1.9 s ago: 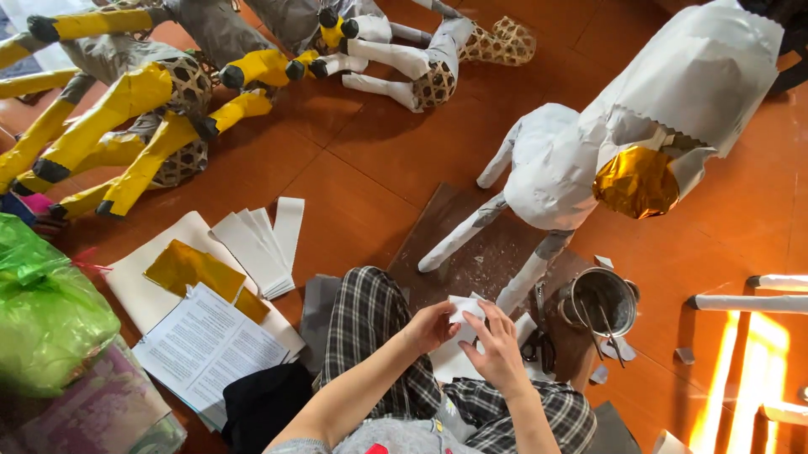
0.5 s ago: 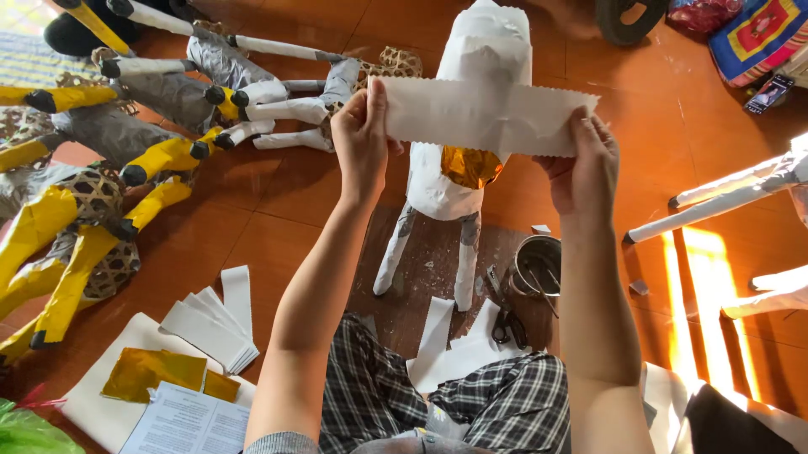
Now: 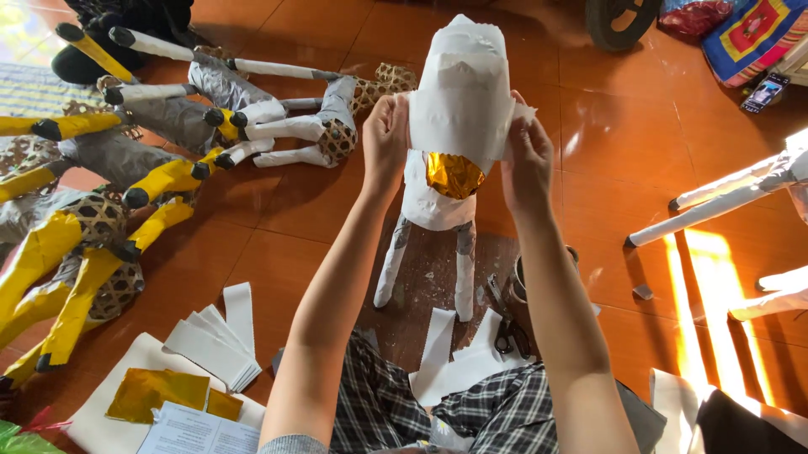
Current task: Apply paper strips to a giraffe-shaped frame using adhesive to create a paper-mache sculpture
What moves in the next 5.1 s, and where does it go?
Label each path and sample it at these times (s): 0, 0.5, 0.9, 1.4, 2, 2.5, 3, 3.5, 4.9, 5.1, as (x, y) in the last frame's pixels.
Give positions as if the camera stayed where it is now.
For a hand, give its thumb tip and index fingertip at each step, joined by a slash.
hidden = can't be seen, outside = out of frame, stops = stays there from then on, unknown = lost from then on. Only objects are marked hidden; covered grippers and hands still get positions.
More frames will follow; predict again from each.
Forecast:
white serrated paper strip: (460, 124) (464, 129) (472, 133) (473, 134) (474, 136) hidden hidden hidden hidden hidden
thin dark glue stick: (542, 295) (542, 295) (542, 295) (542, 295) (542, 295) (542, 295) (542, 295) (550, 278) (531, 291) (523, 304)
left hand: (397, 98)/(411, 119) (411, 94)/(425, 109) (419, 104)/(425, 99) (415, 118)/(417, 82) (442, 147)/(428, 103) (456, 161)/(435, 138) (441, 377)/(429, 366) (451, 376)/(439, 356) (441, 349)/(439, 347) (447, 356)/(441, 354)
right hand: (521, 116)/(503, 111) (508, 124)/(501, 119) (510, 125)/(514, 113) (488, 138)/(489, 124) (458, 149)/(458, 132) (471, 186)/(485, 168) (453, 363)/(449, 356) (557, 302)/(556, 296) (532, 323)/(520, 319) (524, 342)/(510, 334)

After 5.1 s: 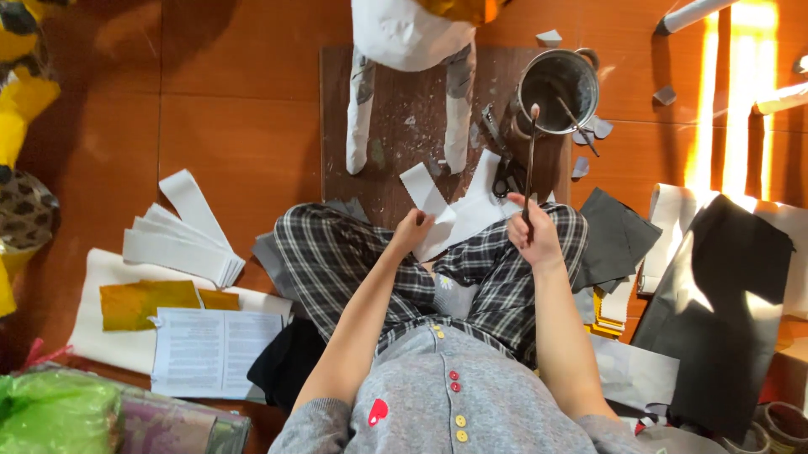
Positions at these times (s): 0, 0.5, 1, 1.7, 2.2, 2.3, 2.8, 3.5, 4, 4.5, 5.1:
white serrated paper strip: (429, 199) (408, 179) (402, 176) (405, 181) (403, 179) (403, 181) (408, 198) (410, 195) (412, 207) (410, 215) (391, 216)
thin dark glue stick: (530, 161) (485, 211) (412, 173) (438, 237) (440, 247) (426, 250) (417, 196) (427, 185) (479, 162) (548, 132) (546, 149)
left hand: (437, 217)/(430, 214) (419, 197)/(416, 192) (416, 199)/(389, 184) (409, 208)/(407, 211) (407, 207)/(406, 207) (408, 204)/(405, 206) (414, 219)/(407, 222) (416, 215)/(410, 219) (418, 224)/(418, 219) (417, 219)/(428, 215) (394, 206)/(441, 197)
right hand: (527, 199)/(510, 192) (499, 218)/(483, 215) (438, 190)/(427, 180) (472, 265)/(459, 252) (462, 289)/(453, 270) (453, 293)/(443, 273) (443, 225)/(432, 210) (440, 207)/(431, 186) (504, 220)/(511, 202) (544, 150)/(566, 131) (435, 192)/(433, 193)

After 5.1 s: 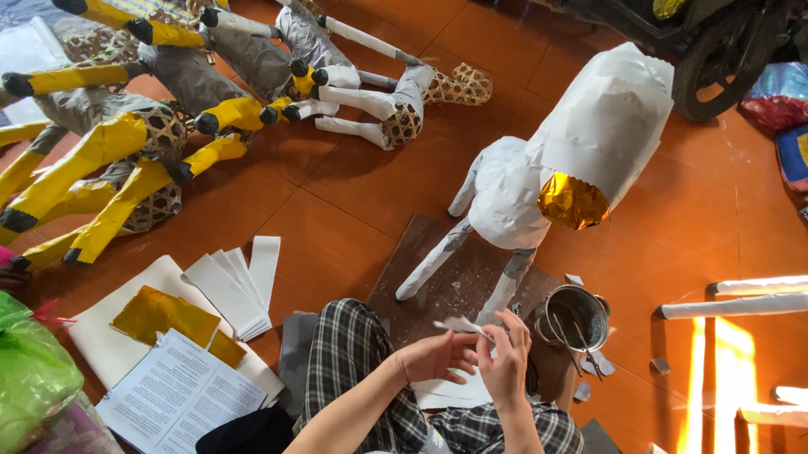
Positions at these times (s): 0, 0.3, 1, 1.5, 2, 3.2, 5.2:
white paper-mache animal figure: (543, 183) (543, 183) (543, 183) (543, 183) (543, 183) (543, 183) (518, 192)
white serrated paper strip: (462, 327) (465, 303) (591, 179) (565, 174) (565, 176) (579, 177) hidden
left hand: (452, 329)/(485, 342) (445, 298)/(459, 283) (524, 150)/(523, 149) (516, 147)/(516, 148) (537, 147)/(530, 134) (526, 134)/(536, 134) (527, 253)/(492, 229)
right hand: (484, 334)/(483, 334) (517, 330)/(514, 329) (665, 223)/(667, 212) (609, 210)/(606, 201) (593, 202)/(590, 192) (628, 200)/(655, 171) (557, 418)/(535, 399)

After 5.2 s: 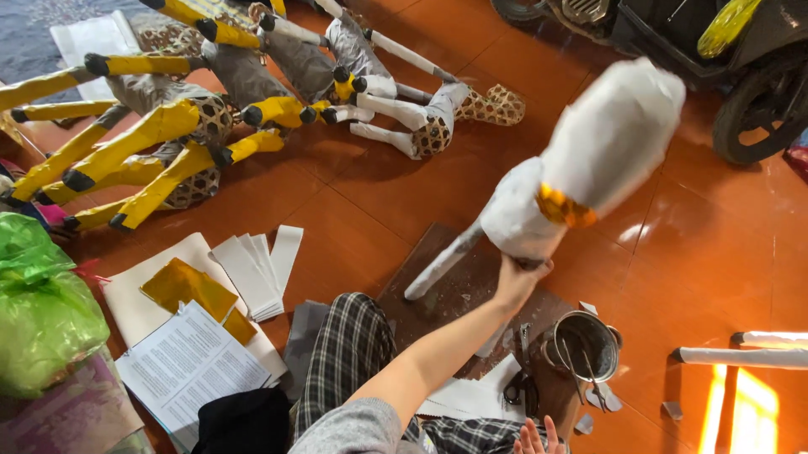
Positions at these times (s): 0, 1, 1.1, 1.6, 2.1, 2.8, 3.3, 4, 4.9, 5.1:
white paper-mache animal figure: (549, 202) (474, 231) (478, 230) (477, 243) (482, 238) (468, 226) stops
white serrated paper strip: hidden (464, 397) (464, 397) (464, 397) (464, 397) (456, 390) (475, 354) (461, 380) (497, 356) (499, 358)
thin dark glue stick: (572, 371) (572, 371) (572, 371) (572, 371) (572, 371) (572, 371) (572, 371) (602, 358) (502, 387) (507, 395)
left hand: (553, 263)/(520, 238) (408, 255)/(425, 246) (414, 258)/(426, 247) (409, 290)/(406, 259) (401, 289)/(402, 265) (376, 293)/(371, 274) (471, 364)/(456, 338) (449, 362)/(450, 356) (475, 358)/(483, 344) (479, 366)/(490, 344)
right hand: (566, 440)/(544, 417) (491, 387)/(485, 379) (488, 385)/(483, 379) (472, 338)/(484, 337) (477, 326)/(484, 331) (460, 383)/(461, 382) (476, 370)/(478, 365) (574, 394)/(583, 383) (513, 439)/(506, 421) (515, 439)/(509, 419)

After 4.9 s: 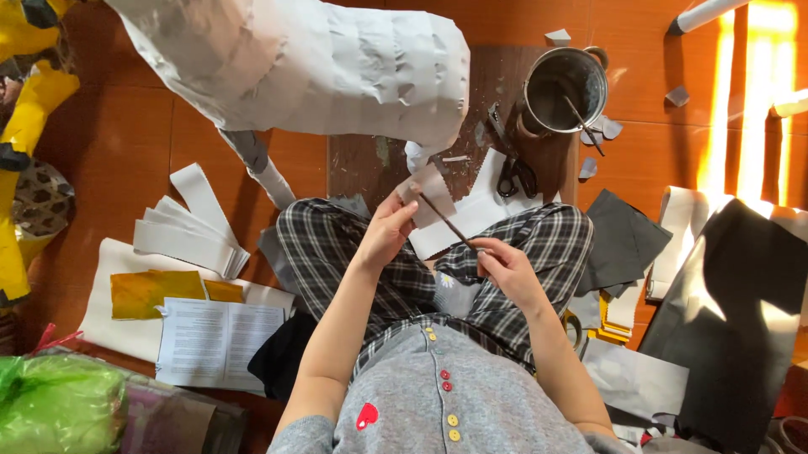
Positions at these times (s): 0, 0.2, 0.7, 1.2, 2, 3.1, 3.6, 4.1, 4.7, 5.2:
white serrated paper strip: (427, 195) (423, 204) (489, 216) (494, 177) (434, 209) (234, 161) (228, 166) (234, 164) (165, 161) (236, 173)
thin dark glue stick: (447, 222) (456, 225) (552, 178) (527, 236) (574, 125) stops
left hand: (412, 205)/(415, 182) (415, 215)/(417, 183) (483, 274)/(488, 230) (520, 163)/(500, 176) (442, 227)/(454, 239) (261, 163)/(221, 144) (280, 156)/(245, 146) (283, 149)/(262, 147) (252, 163)/(228, 153) (268, 195)/(261, 198)
right hand: (482, 257)/(469, 245) (483, 257)/(471, 243) (518, 210)/(519, 210) (542, 279)/(535, 267) (499, 195)/(495, 158) (276, 149)/(276, 144) (266, 141)/(271, 148) (271, 156)/(262, 153) (211, 169)/(223, 150) (269, 192)/(270, 161)

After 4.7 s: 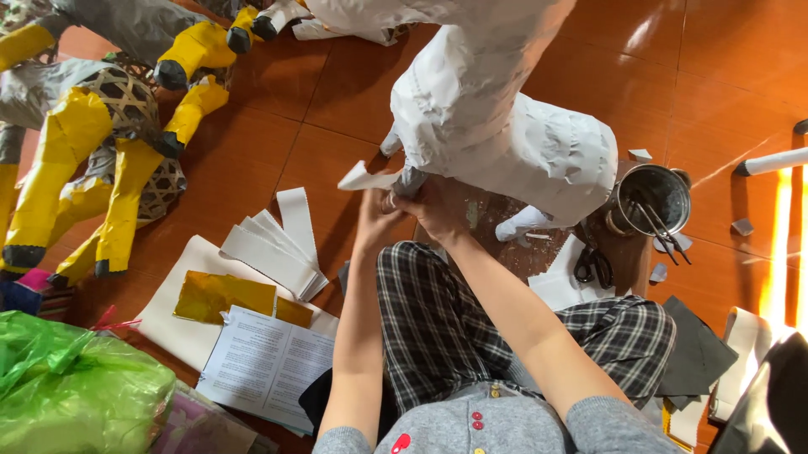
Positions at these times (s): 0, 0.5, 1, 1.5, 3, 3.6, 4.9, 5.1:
white paper-mache animal figure: (492, 126) (492, 126) (492, 126) (492, 126) (425, 135) (442, 121) (493, 106) (493, 106)
white serrated paper strip: (370, 180) (405, 203) (407, 187) (394, 185) hidden hidden hidden hidden
left hand: (414, 198)/(396, 186) (415, 229)/(411, 230) (416, 192)/(394, 175) (410, 183)/(392, 176) (399, 212)/(376, 194) (415, 204)/(389, 184) (286, 340)/(277, 337) (279, 372)/(266, 362)
right hand: (380, 196)/(390, 182) (400, 227)/(412, 200) (414, 194)/(417, 205) (362, 191)/(382, 165) (551, 173)/(548, 166) (522, 228)/(515, 216) (549, 234)/(528, 238) (527, 281)/(525, 278)

